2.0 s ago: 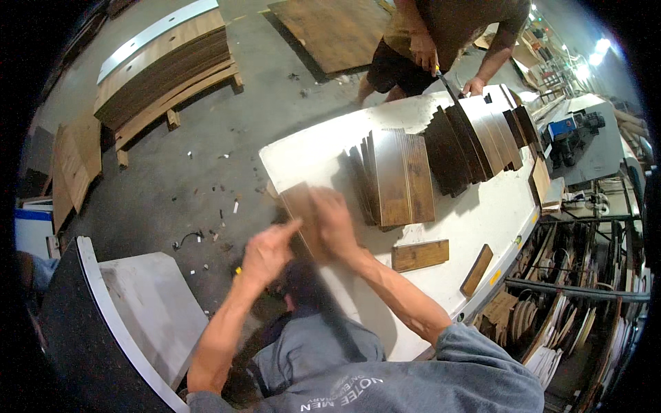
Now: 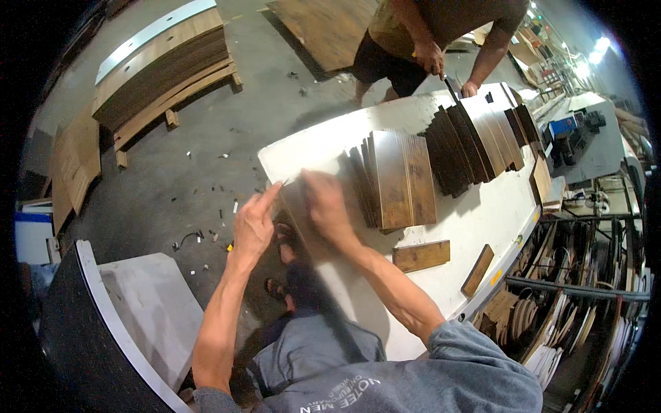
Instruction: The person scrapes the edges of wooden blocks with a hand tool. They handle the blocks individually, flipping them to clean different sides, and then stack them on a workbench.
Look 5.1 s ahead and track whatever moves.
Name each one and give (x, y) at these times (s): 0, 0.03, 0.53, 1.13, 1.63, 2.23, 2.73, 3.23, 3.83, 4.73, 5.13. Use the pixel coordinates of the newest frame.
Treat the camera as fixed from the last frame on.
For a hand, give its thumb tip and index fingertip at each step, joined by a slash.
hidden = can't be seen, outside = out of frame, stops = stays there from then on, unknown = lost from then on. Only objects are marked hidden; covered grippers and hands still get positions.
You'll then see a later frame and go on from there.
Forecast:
yellow utility knife: (254, 218) (255, 218) (262, 244) (252, 228) (266, 242) (288, 274) (287, 279) (285, 276) (270, 251) (266, 241) (285, 271)
left hand: (267, 206)/(278, 184) (267, 206)/(279, 184) (278, 236)/(288, 212) (263, 216)/(271, 191) (275, 234)/(286, 207) (296, 267)/(312, 242) (300, 276)/(313, 251) (299, 274)/(316, 251) (285, 241)/(301, 222) (278, 240)/(293, 217) (303, 274)/(320, 251)

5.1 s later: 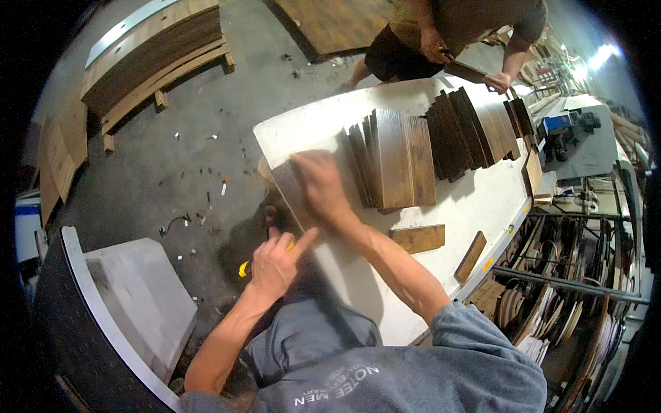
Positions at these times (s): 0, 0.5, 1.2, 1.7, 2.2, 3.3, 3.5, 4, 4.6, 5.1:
yellow utility knife: (279, 252) (227, 224) (236, 291) (249, 290) (246, 200) (246, 210) (234, 173) (232, 180) (274, 258) (237, 186)
left hand: (297, 255)/(315, 231) (239, 219)/(242, 193) (236, 283)/(225, 266) (256, 281)/(249, 261) (257, 189)/(263, 166) (262, 200)/(276, 178) (250, 163)/(262, 140) (247, 171)/(255, 146) (290, 256)/(309, 238) (248, 172)/(249, 153)
right hand: (311, 172)/(296, 156) (303, 173)/(295, 156) (311, 235)/(283, 228) (298, 199)/(299, 169) (306, 188)/(301, 163) (314, 193)/(301, 168) (311, 196)/(299, 168) (313, 195)/(301, 167) (318, 191)/(303, 169) (320, 194)/(304, 168)

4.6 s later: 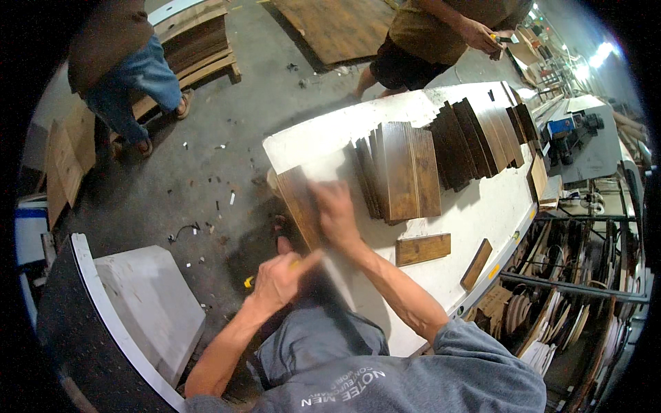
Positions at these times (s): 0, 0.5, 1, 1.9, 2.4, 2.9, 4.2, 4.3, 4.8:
yellow utility knife: (284, 268) (248, 198) (268, 223) (294, 260) (255, 326) (256, 291) (242, 244) (243, 256) (242, 278)
brown wooden block: (305, 208) (306, 207) (307, 210) (294, 214) (278, 279) (282, 264) (363, 269) (414, 253) (418, 172)
left hand: (300, 266)/(318, 249) (258, 185)/(260, 165) (279, 208)/(284, 192) (304, 242)/(300, 240) (275, 318)/(269, 295) (272, 267)/(270, 255) (260, 213)/(264, 216) (261, 228)/(265, 229) (254, 247)/(258, 244)
right hand: (326, 203)/(312, 182) (329, 206)/(313, 180) (329, 203)/(313, 180) (308, 216)/(312, 189) (292, 223)/(284, 209) (296, 257)/(296, 223) (388, 255)/(385, 235) (439, 236)/(435, 218) (414, 151)/(419, 145)

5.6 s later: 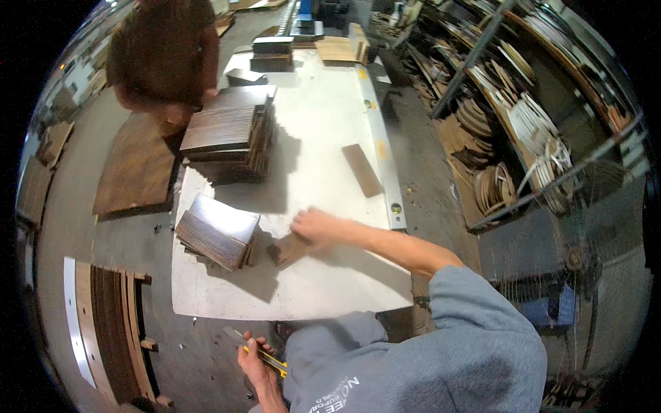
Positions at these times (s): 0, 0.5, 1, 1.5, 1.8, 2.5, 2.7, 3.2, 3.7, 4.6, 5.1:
yellow utility knife: (260, 354) (240, 359) (261, 362) (238, 366) (209, 334) (211, 340) (223, 345) (249, 346) (208, 343) (217, 346) (258, 351)
brown wooden block: (297, 244) (231, 309) (219, 311) stops
left hand: (251, 339)/(250, 332) (233, 349)/(217, 341) (253, 353)/(243, 349) (230, 355)/(212, 348) (208, 331)/(191, 318) (213, 332)/(199, 313) (224, 337)/(212, 315) (249, 340)/(236, 322) (211, 336)/(197, 315) (219, 340)/(205, 323) (261, 344)/(252, 324)
right hand: (308, 250)/(299, 231) (238, 321)/(234, 298) (227, 316)/(217, 292) (215, 299)/(201, 290) (218, 294)/(203, 290) stops

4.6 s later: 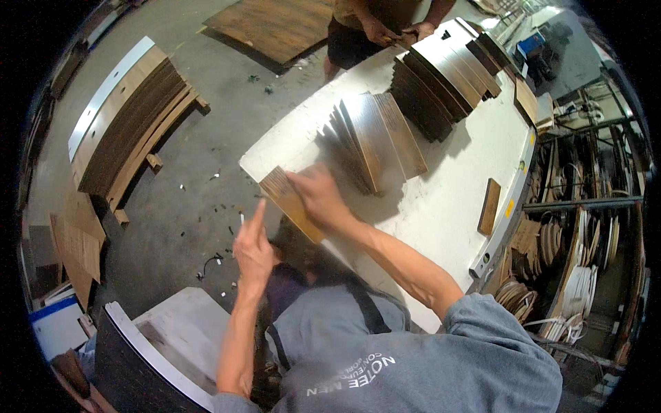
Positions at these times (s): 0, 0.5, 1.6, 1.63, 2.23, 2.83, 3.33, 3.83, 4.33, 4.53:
yellow utility knife: (254, 234) (293, 272) (260, 209) (260, 210) (270, 222) (279, 260) (271, 295) (258, 292) (264, 276) (246, 236)
brown wooden block: (292, 204) (292, 207) (294, 206) (295, 206) (294, 205) (291, 202) (300, 281) (307, 253) (289, 196) (287, 196)
left hand: (260, 230)/(264, 202) (299, 267)/(313, 244) (263, 204)/(255, 186) (264, 205)/(255, 187) (275, 216)/(271, 197) (296, 251)/(284, 240) (293, 296)/(285, 289) (249, 276)/(252, 263) (267, 268)/(255, 248) (250, 234)/(243, 209)
right hand: (300, 189)/(287, 173) (299, 187)/(288, 175) (305, 189)/(290, 174) (305, 190)/(290, 174) (306, 187)/(293, 176) (300, 184)/(291, 170) (316, 264)/(286, 246) (328, 247)/(327, 242) (302, 198)/(302, 175) (283, 188)/(280, 163)

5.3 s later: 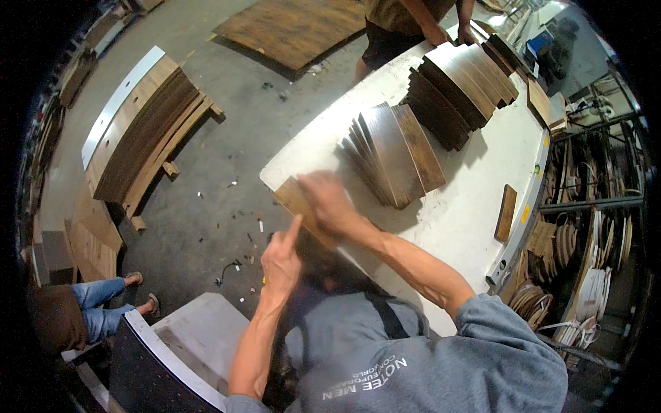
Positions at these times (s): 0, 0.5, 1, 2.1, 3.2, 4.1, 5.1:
yellow utility knife: (282, 253) (284, 258) (286, 261) (280, 212) (287, 232) (276, 250) (256, 228)
left hand: (285, 241)/(293, 212) (291, 248)/(298, 221) (299, 259)/(306, 231) (283, 209)/(276, 194) (298, 229)/(300, 210) (292, 227)/(285, 236) (264, 219)/(268, 192)

